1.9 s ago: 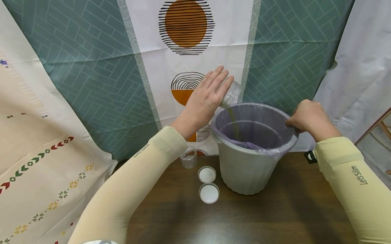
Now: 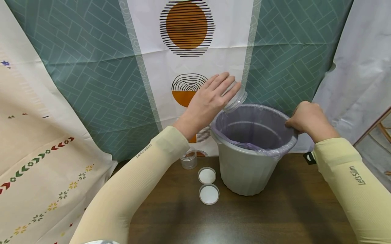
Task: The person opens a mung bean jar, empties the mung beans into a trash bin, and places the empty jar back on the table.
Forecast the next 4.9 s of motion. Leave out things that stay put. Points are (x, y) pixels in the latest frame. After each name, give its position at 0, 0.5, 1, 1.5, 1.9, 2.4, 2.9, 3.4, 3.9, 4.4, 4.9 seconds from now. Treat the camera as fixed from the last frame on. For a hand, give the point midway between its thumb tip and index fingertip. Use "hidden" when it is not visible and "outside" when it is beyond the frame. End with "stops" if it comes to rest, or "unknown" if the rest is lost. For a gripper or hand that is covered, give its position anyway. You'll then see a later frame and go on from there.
clear plastic jar without lid: (233, 97) (234, 97) (235, 97) (236, 102) (238, 103) (238, 101) (236, 105) (221, 101) (187, 105) (168, 126) (158, 147)
left hand: (230, 86) (230, 87) (230, 88) (235, 93) (235, 93) (234, 93) (232, 94) (216, 99) (187, 106) (166, 127) (157, 148)

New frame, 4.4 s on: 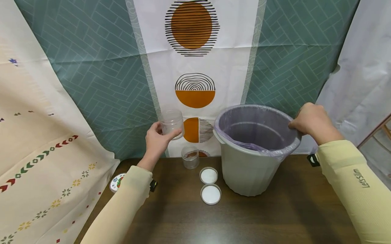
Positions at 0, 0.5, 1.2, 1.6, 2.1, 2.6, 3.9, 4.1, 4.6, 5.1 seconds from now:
clear plastic jar without lid: (172, 125) (162, 145) (167, 154) (169, 156) stops
left hand: (170, 126) (160, 147) (164, 156) (166, 158) (166, 160) (160, 159) (168, 159) (168, 158) (168, 159) (167, 164)
right hand: (293, 128) (292, 128) (291, 128) (290, 128) (290, 127) (290, 128) (294, 113) (289, 110) (248, 138) (222, 177)

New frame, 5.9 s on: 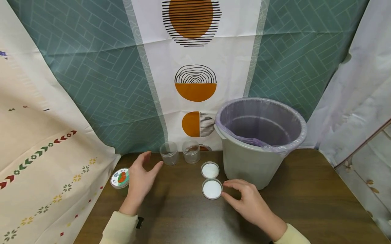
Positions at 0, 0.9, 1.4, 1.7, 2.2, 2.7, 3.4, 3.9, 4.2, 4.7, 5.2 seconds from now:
clear jar of mung beans: (123, 182) (123, 182) (123, 182) (125, 182) (130, 181) (145, 171) (183, 177) (199, 179) (199, 181) (202, 181) (198, 182)
jar lid with strawberry label: (122, 178) (122, 178) (122, 178) (123, 176) (128, 175) (145, 166) (188, 173) (205, 178) stops
left hand: (153, 157) (117, 165) (120, 172) (121, 177) (128, 177) (148, 168) (185, 177) (199, 181) (201, 183) (201, 183) (200, 186)
right hand: (221, 191) (224, 190) (223, 192) (222, 193) (220, 194) (218, 193) (209, 177) (201, 178) (202, 181) (203, 180) (202, 184)

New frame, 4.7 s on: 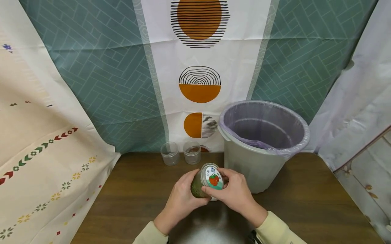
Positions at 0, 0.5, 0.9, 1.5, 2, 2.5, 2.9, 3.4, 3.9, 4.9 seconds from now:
clear jar of mung beans: (206, 182) (202, 183) (202, 185) (201, 185) (200, 184) stops

